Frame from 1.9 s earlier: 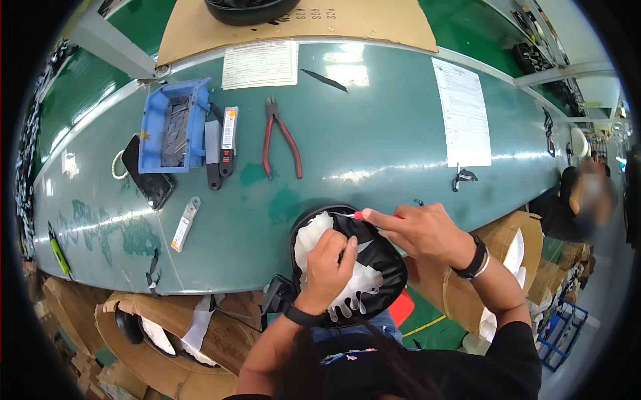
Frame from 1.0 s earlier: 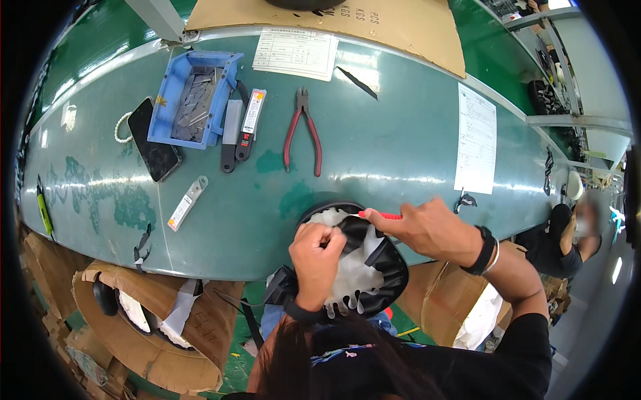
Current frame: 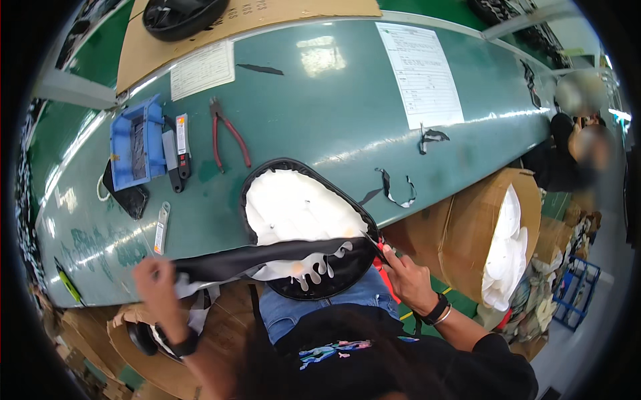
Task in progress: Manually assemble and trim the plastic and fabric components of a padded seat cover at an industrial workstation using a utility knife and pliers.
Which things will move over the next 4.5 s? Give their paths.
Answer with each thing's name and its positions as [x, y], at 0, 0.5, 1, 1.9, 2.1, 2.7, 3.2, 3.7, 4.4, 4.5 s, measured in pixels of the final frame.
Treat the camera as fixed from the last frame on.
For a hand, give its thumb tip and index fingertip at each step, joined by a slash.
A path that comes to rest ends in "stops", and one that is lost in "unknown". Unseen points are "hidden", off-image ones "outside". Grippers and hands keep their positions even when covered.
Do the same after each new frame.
red utility knife: [383, 256] [389, 213] [382, 198] [382, 180] [391, 202] [391, 247] [406, 197] [452, 34] [454, 12] [453, 19]
black seat cover with white base: [309, 229] [306, 211] [302, 182] [327, 227] [328, 225] [326, 226] [330, 204] hidden hidden hidden
left hand: [168, 260]/[163, 251] [370, 212]/[362, 211] [367, 169]/[358, 167] [350, 180]/[343, 174] [352, 168]/[331, 167] [149, 180]/[163, 173] [268, 219]/[251, 193] [216, 293]/[215, 290] [177, 295]/[175, 297] [174, 265]/[178, 267]
right hand: [387, 269]/[385, 245] [391, 233]/[394, 205] [380, 225]/[386, 197] [396, 198]/[380, 173] [396, 224]/[392, 193] [386, 266]/[401, 240] [396, 209]/[400, 199] [439, 41]/[441, 41] [453, 4]/[455, 7] [448, 15]/[446, 19]

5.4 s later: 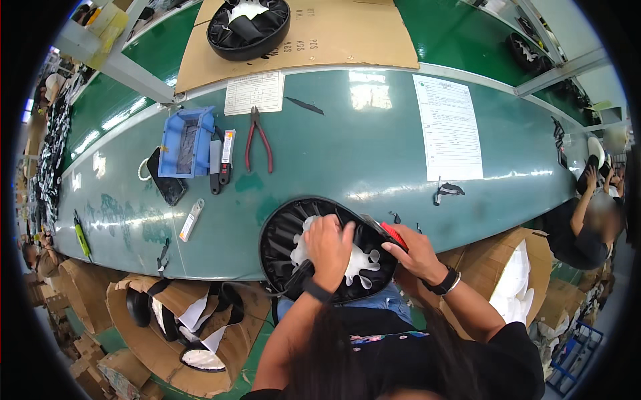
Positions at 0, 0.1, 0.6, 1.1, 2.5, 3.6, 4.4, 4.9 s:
red utility knife: [389, 233] [388, 232] [393, 238] [406, 249] [383, 213] [409, 273] [394, 227] [392, 226]
black seat cover with white base: [327, 250] [324, 254] [315, 255] [327, 248] [335, 212] [341, 230] [333, 234] [333, 208]
left hand: [348, 226]/[337, 227] [347, 225]/[336, 232] [347, 230]/[338, 232] [368, 253]/[345, 247] [307, 212]/[299, 214] [276, 198]/[268, 187] [367, 232]/[359, 235] [369, 210]/[364, 205]
right hand: [385, 246]/[388, 223] [386, 246]/[387, 222] [402, 252]/[381, 229] [410, 265]/[400, 239] [394, 230]/[383, 204] [391, 288]/[418, 265] [395, 246]/[385, 220] [392, 247]/[392, 218]

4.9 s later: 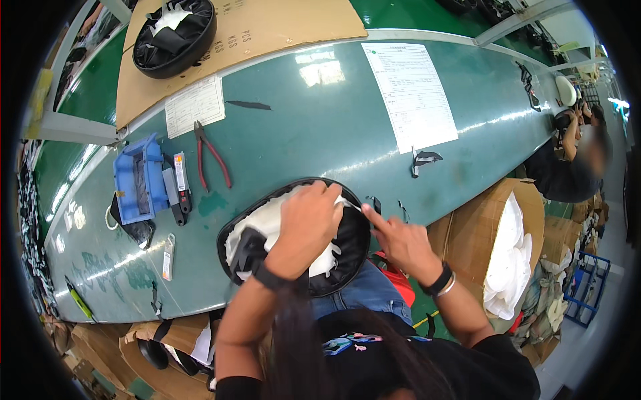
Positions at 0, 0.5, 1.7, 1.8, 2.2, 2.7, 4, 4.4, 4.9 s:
red utility knife: [371, 214] [365, 261] [347, 206] [357, 219] [352, 249] [326, 193] outside outside [355, 110]
black seat cover with white base: [294, 237] [283, 232] [266, 223] [257, 213] [251, 224] [280, 237] hidden hidden hidden
black seat cover with white base: hidden hidden hidden hidden hidden hidden outside outside [282, 117]
left hand: [342, 206]/[335, 201] [300, 194]/[281, 195] [257, 182]/[239, 188] [223, 186]/[209, 189] [191, 206]/[189, 215] [295, 213]/[282, 210] [228, 318]/[236, 317] [239, 319]/[247, 319] [215, 241]/[217, 227]
right hand: [377, 236]/[369, 206] [366, 270]/[372, 237] [359, 227]/[338, 197] [363, 241]/[349, 207] [353, 264]/[354, 231] [341, 215]/[323, 182] outside outside [356, 128]/[347, 118]

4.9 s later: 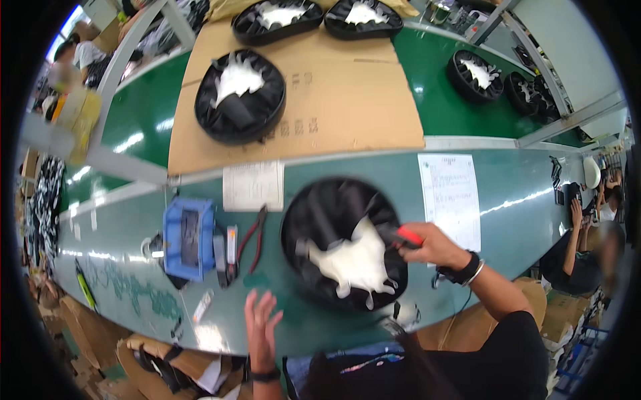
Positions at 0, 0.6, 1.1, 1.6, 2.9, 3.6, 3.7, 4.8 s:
red utility knife: [403, 236] [348, 315] [340, 330] [344, 334] [253, 346] [247, 341] stops
red-handled pliers: [254, 237] [254, 237] [254, 237] [254, 237] [289, 246] [268, 329] [266, 329] [261, 335]
black seat cover with white base: [345, 246] [307, 352] [305, 351] [305, 352] [315, 339] stops
left hand: [259, 315]/[260, 299] [317, 324]/[305, 320] [316, 329]/[309, 334] [309, 332]/[304, 335] [254, 345]/[259, 335] [248, 351]/[257, 342] [247, 351]/[256, 342] [244, 355]/[253, 345]
right hand: [400, 253]/[394, 242] [343, 331]/[345, 306] [357, 340]/[328, 328] [356, 343]/[334, 328] [281, 238]/[286, 232] [275, 343]/[279, 334] [273, 343]/[276, 334] [264, 348]/[266, 341]

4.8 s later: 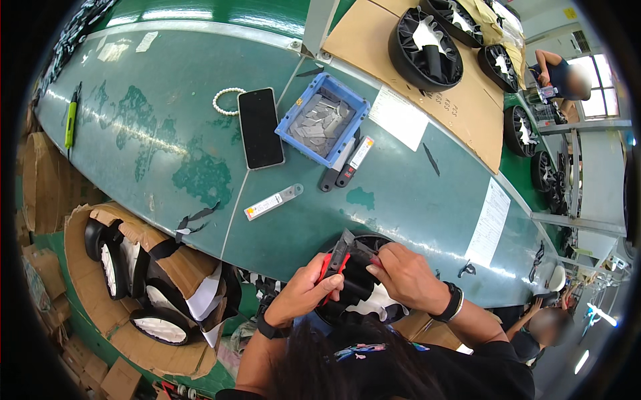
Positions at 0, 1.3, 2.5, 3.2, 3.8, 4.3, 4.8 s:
red utility knife: [335, 264] [432, 269] [427, 274] [425, 283] [419, 287] [408, 295] [414, 274]
red-handled pliers: [369, 256] [394, 178] stops
black seat cover with white base: [365, 282] [359, 276] [364, 279] [355, 277] [351, 271] [361, 272] [367, 294]
left hand: [341, 276]/[339, 268] [386, 254]/[382, 247] [393, 276]/[382, 269] [408, 267]/[404, 265] [414, 269]/[410, 265] [424, 252]/[412, 251] [405, 261]/[398, 260]
right hand: [372, 271]/[382, 262] [437, 263]/[428, 255] [425, 282]/[419, 267] [421, 292]/[424, 273] [415, 302]/[423, 281] [404, 312]/[417, 292] [415, 294]/[418, 270]

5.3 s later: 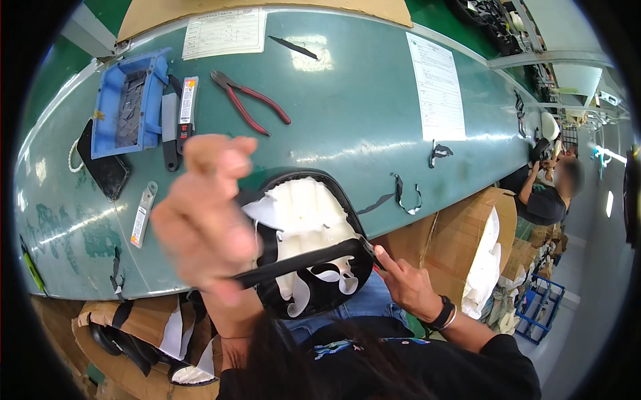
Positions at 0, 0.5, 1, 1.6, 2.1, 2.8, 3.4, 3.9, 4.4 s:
red utility knife: [377, 260] [390, 241] [357, 145] [397, 195] [392, 194] [387, 222] [387, 198] [374, 200] [379, 240]
black seat cover with white base: [311, 245] [294, 237] [312, 228] [316, 219] [305, 211] [303, 203] [334, 224] [319, 223] [322, 209]
left hand: [260, 307]/[246, 273] [218, 205]/[206, 185] [359, 192]/[349, 187] [356, 196]/[345, 209] [365, 181]/[356, 175] [374, 197]/[367, 190] [326, 167]/[305, 167] [334, 165]/[313, 164] [291, 148]/[257, 150]
right hand: [380, 276]/[376, 246] [376, 268]/[393, 225] [360, 175]/[352, 129] [404, 212]/[387, 185] [398, 214]/[396, 179] [386, 242]/[396, 209] [400, 212]/[391, 179] [388, 229]/[376, 191] [384, 266]/[383, 230]

